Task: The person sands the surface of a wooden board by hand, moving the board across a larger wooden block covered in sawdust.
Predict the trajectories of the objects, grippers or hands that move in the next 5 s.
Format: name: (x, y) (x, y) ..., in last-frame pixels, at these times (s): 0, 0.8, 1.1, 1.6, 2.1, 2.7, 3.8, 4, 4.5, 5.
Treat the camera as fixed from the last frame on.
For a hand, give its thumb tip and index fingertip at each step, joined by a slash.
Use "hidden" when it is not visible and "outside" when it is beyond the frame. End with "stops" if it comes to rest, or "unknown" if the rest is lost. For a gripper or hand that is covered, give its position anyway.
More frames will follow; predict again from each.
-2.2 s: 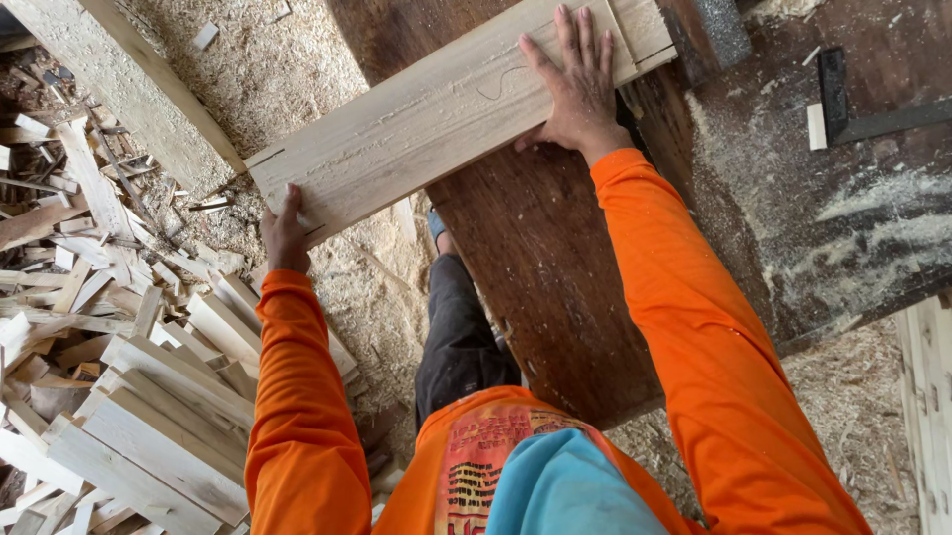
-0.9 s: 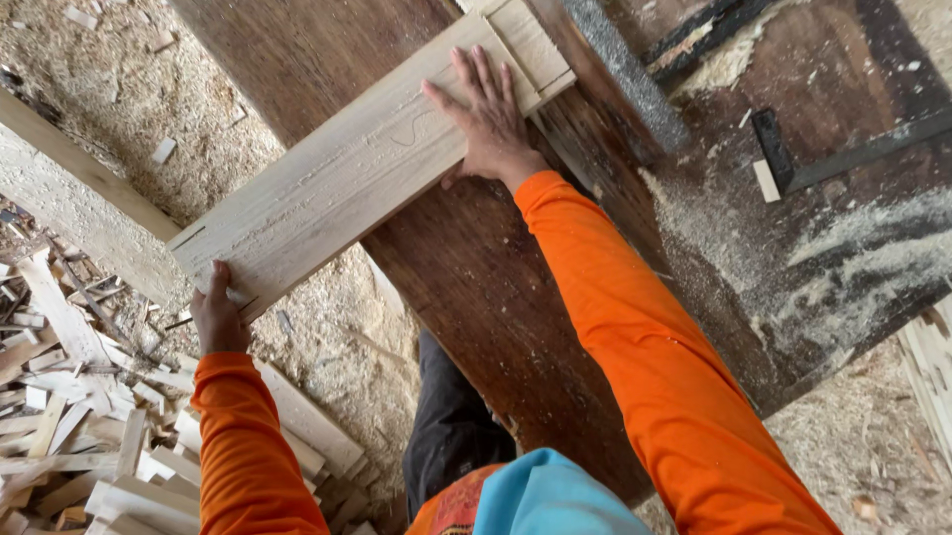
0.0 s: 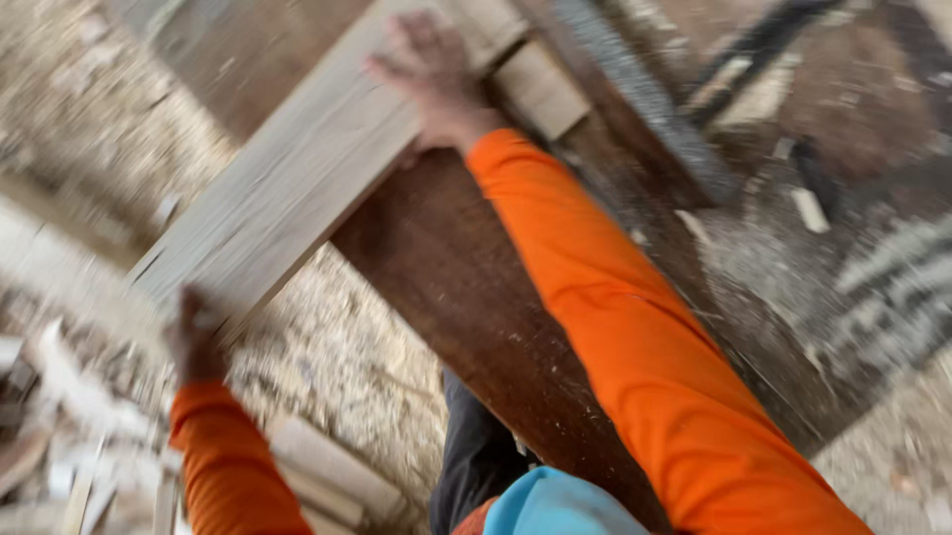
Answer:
pale wooden board with notched ends: (327, 156) (411, 394) (549, 472) (512, 387) (453, 285) (430, 232) (578, 477) (576, 440) (500, 363) (480, 315)
left hand: (182, 282)/(188, 277) (285, 480)/(273, 483) outside (445, 470)/(387, 480) (387, 377)/(323, 396) (367, 363)/(300, 377) outside/(526, 512) (478, 532)/(468, 471) (450, 437)/(396, 442) (423, 405)/(367, 410)
right hand: (413, 161)/(374, 56) (487, 379)/(485, 346) (614, 465)/(614, 414) (583, 315)/(575, 304) (511, 208)/(503, 190) (485, 161)/(465, 151) (635, 451)/(661, 388) (635, 497)/(639, 404) (561, 292)/(554, 285) (541, 220)/(520, 210)

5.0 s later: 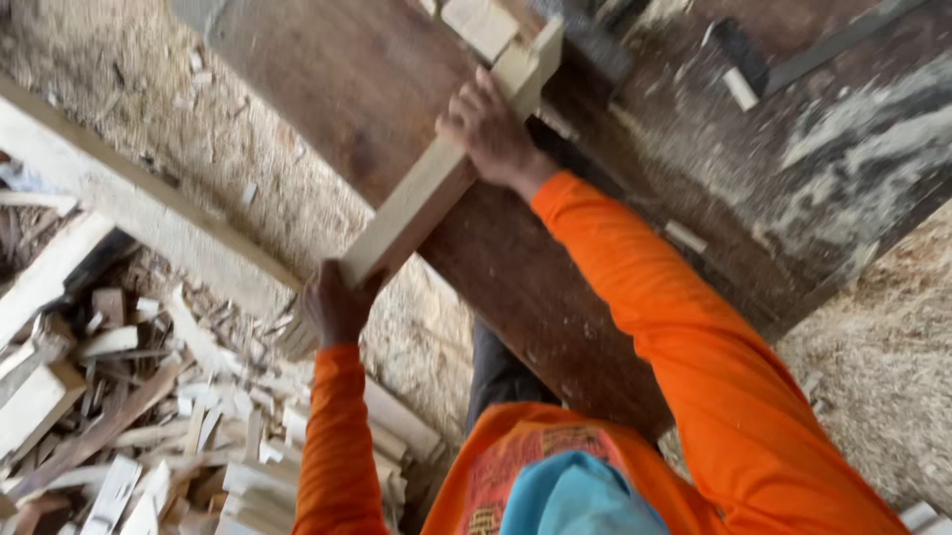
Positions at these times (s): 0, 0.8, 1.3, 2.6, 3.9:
pale wooden board with notched ends: (424, 193) (388, 155) (431, 226) (602, 385) (501, 362)
left hand: (386, 268)/(345, 270) (346, 230)/(303, 233) (393, 289)/(356, 291) (463, 501)/(467, 470) (400, 428)/(411, 419)
right hand: (466, 113)/(443, 102) (423, 121)/(405, 81) (480, 181)/(476, 161) (585, 439)/(598, 435) (574, 380)/(576, 290)

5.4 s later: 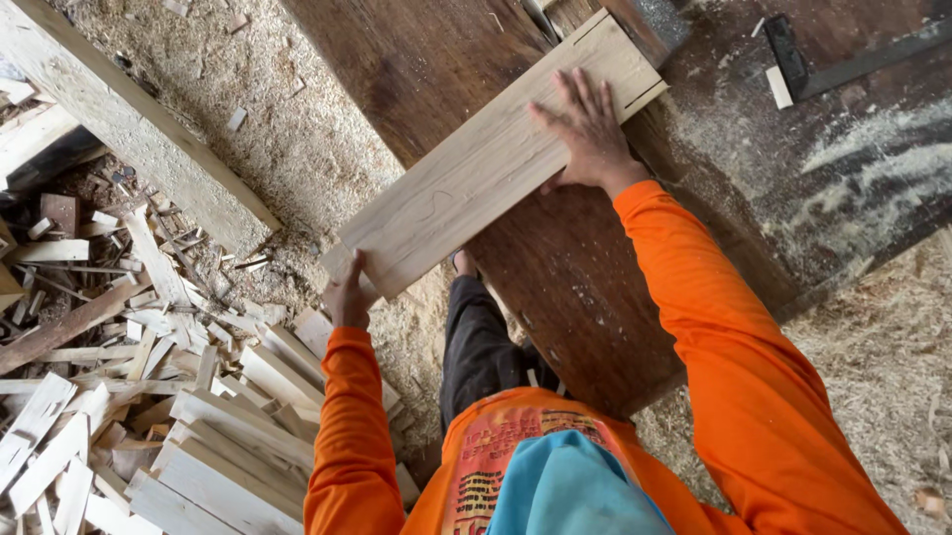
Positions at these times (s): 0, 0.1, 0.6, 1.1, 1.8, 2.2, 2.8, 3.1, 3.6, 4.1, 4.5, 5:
pale wooden board with notched ends: (491, 163) (484, 165) (463, 123) (446, 101) (406, 39) outside (415, 205) (464, 291) (456, 258) (490, 218) (486, 155) (460, 118)
small thin wood offcut: hidden hidden hidden hidden hidden hidden (628, 135) (628, 135) (654, 131) hidden hidden hidden
left hand: (356, 255)/(357, 254) (346, 248)/(347, 250) (314, 207)/(320, 209) (299, 186)/(305, 193) (263, 127)/(268, 142) (224, 92)/(237, 117) (290, 315)/(311, 324) (286, 395)/(312, 368) (308, 355)/(329, 367) (338, 281)/(356, 294) (347, 242)/(347, 251) (315, 199)/(320, 209)
right hand: (544, 197)/(530, 101) (540, 191)/(523, 98) (511, 147)/(491, 51) (497, 123)/(474, 29) (459, 63)/outside outside (405, 216)/(409, 182) (457, 320)/(468, 260) (631, 145)/(639, 143) (537, 254)/(529, 162) (536, 185)/(519, 92) (510, 147)/(488, 50)

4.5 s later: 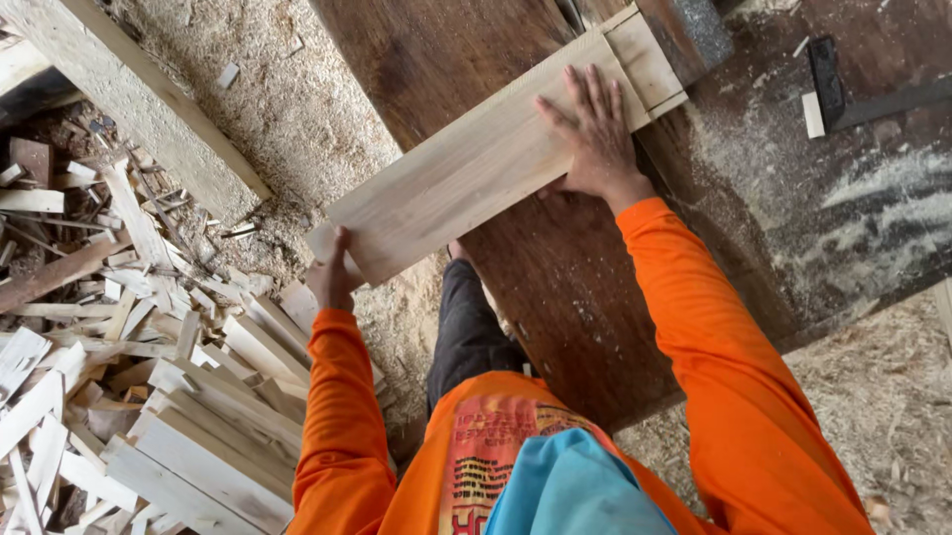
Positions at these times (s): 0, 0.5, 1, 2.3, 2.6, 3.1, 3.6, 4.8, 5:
pale wooden board with notched ends: (491, 153) (467, 111) (453, 86) (436, 75) (435, 72) (413, 32) outside (481, 131) (467, 110)
left hand: (339, 232)/(338, 239) (307, 185)/(312, 193) (287, 161)/(295, 175) (280, 155)/(288, 170) (277, 145)/(286, 158) (253, 110)/(263, 128) (195, 39)/(210, 59) (324, 208)/(326, 211) (305, 186)/(312, 192)
right hand: (541, 190)/(533, 92) (517, 148)/(504, 42) (499, 119)/(485, 7) (488, 108)/outside (489, 104)/outside (468, 64)/outside unknown

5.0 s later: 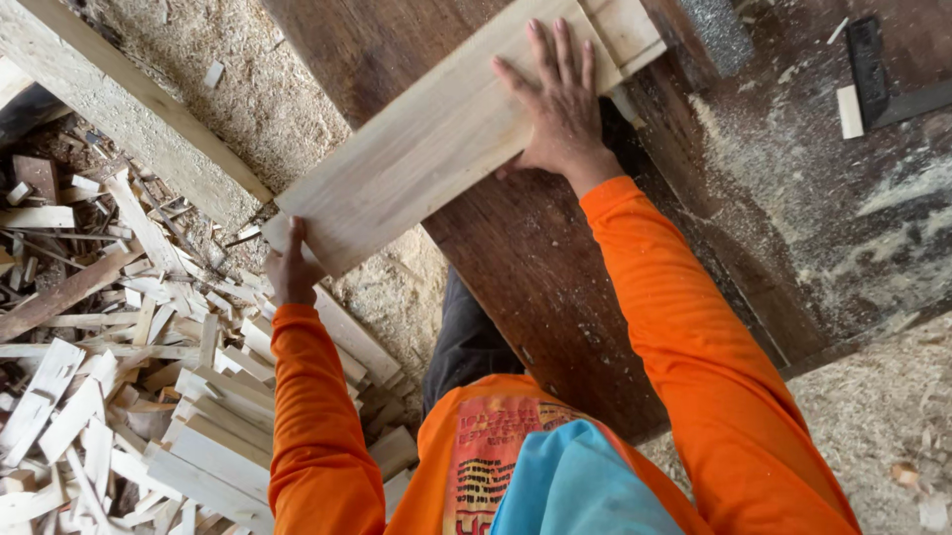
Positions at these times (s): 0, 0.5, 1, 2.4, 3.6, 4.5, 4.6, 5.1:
pale wooden board with notched ends: (458, 131) (396, 73) outside (441, 134) (512, 266) (452, 206) (446, 166) (414, 106)
left hand: (295, 221)/(304, 223) (242, 164)/(255, 172) (173, 80)/(201, 110) (355, 223)/(295, 225) (402, 310)/(360, 287) (383, 278)/(334, 264) (378, 243)/(322, 238) (346, 182)/(288, 178)
right hand: (503, 175)/(499, 50) (454, 101)/outside outside (486, 71)/(481, 48) (546, 269)/(568, 194) (516, 145)/(497, 124) (512, 110)/(495, 86) (472, 79)/(469, 15)

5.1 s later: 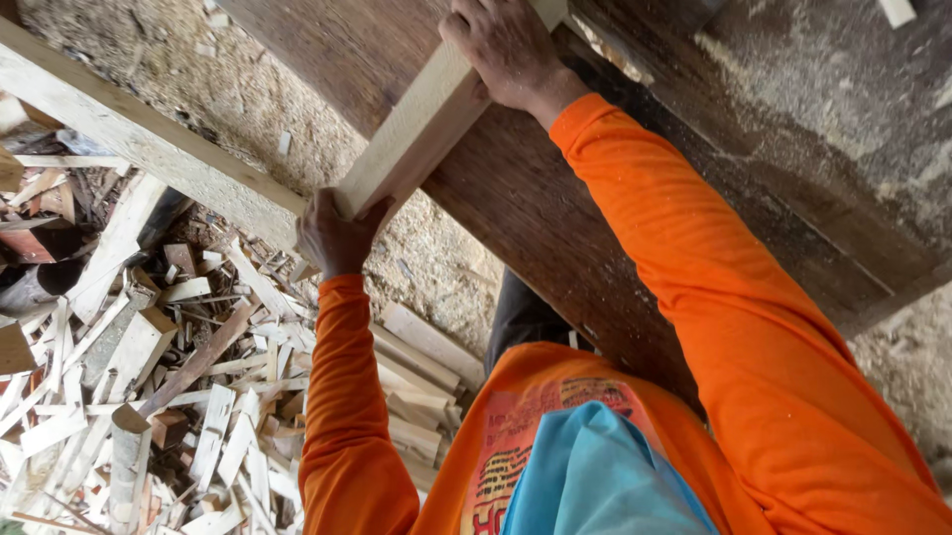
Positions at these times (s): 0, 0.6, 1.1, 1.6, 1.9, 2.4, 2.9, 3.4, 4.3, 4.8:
pale wooden board with notched ends: (428, 119) (433, 126) (690, 358) (762, 481) (706, 479) (558, 531) outside outside (699, 498) (700, 501)
left hand: (389, 199)/(343, 207) (398, 217)/(352, 226) (587, 356)/(558, 335) (732, 422)/(776, 404) (725, 455)/(792, 436) (677, 398)/(729, 395) (743, 501)/(765, 474) (788, 523)/(792, 492) outside outside
right hand: (472, 80)/(452, 26) (478, 66)/(459, 42) (745, 370)/(779, 332) (734, 532)/(770, 520) (628, 516)/(647, 525) (556, 524)/(544, 525) outside outside (702, 485)/(681, 497) (701, 492)/(682, 493)

